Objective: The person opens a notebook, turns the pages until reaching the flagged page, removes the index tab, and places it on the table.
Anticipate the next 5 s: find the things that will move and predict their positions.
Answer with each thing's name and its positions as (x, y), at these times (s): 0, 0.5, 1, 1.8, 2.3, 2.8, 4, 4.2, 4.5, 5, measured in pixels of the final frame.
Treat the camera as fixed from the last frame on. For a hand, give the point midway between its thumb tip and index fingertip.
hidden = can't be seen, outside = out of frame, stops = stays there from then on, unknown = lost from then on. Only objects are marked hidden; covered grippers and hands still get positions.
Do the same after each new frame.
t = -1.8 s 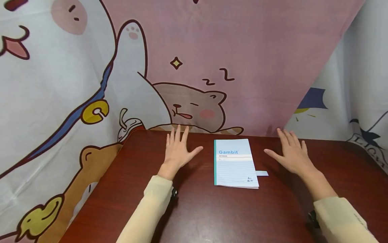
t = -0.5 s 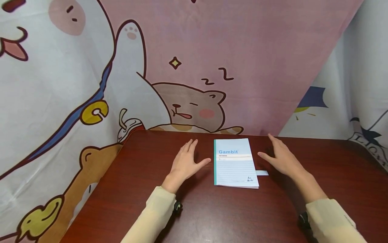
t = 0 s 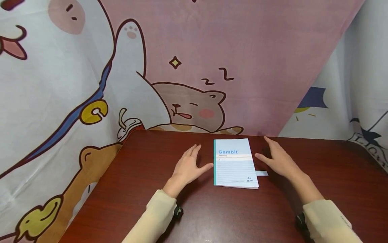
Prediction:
left hand: (211, 154) (214, 159) (218, 163) (222, 169) (221, 172) (221, 170) (222, 170) (223, 170) (224, 169) (229, 170)

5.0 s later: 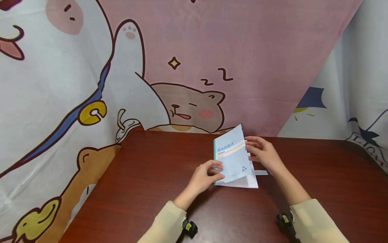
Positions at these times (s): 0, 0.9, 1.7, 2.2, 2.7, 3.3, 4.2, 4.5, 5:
light blue Gambit notebook: (233, 159) (231, 159) (230, 163) (229, 164) (229, 164) (226, 161) (222, 161) stops
left hand: (228, 170) (231, 173) (230, 173) (228, 171) (219, 166) (212, 161) (197, 151) (195, 153) (190, 154)
right hand: (250, 142) (242, 140) (233, 140) (229, 141) (229, 144) (235, 147) (245, 150) (247, 150) (252, 150)

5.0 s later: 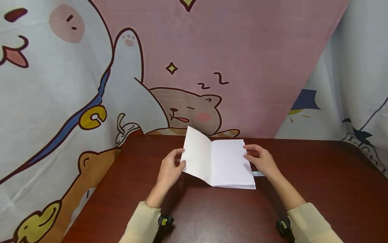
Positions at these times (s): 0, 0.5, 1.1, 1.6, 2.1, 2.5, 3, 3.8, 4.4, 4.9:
left hand: (188, 156) (185, 157) (183, 160) (182, 163) (182, 165) stops
right hand: (249, 151) (250, 153) (250, 155) (250, 156) (250, 157) (250, 157) (250, 156) (249, 153) (246, 152) (241, 154)

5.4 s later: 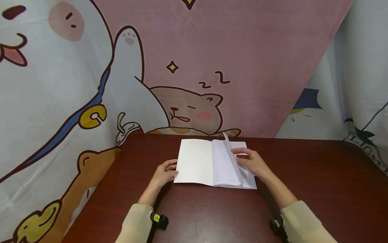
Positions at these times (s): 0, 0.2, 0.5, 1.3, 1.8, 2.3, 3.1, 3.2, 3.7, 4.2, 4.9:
right hand: (238, 156) (237, 156) (235, 155) (229, 155) (227, 156) (224, 154) (220, 154) (219, 155) (212, 156) (208, 160) (208, 164)

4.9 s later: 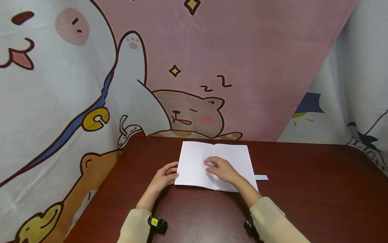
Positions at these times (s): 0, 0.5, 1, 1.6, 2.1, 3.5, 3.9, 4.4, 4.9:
right hand: (210, 167) (217, 161) (227, 155) (234, 152) (240, 150) (247, 150) (247, 152) (251, 154) (250, 158)

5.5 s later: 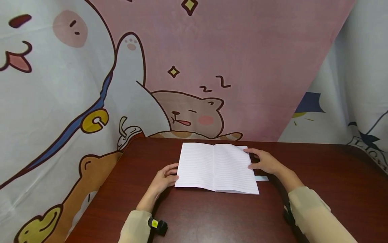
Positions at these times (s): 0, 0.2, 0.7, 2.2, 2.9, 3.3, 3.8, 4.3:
right hand: (250, 159) (250, 159) (251, 156) (239, 159) (233, 158) (230, 157) (228, 159) (225, 159)

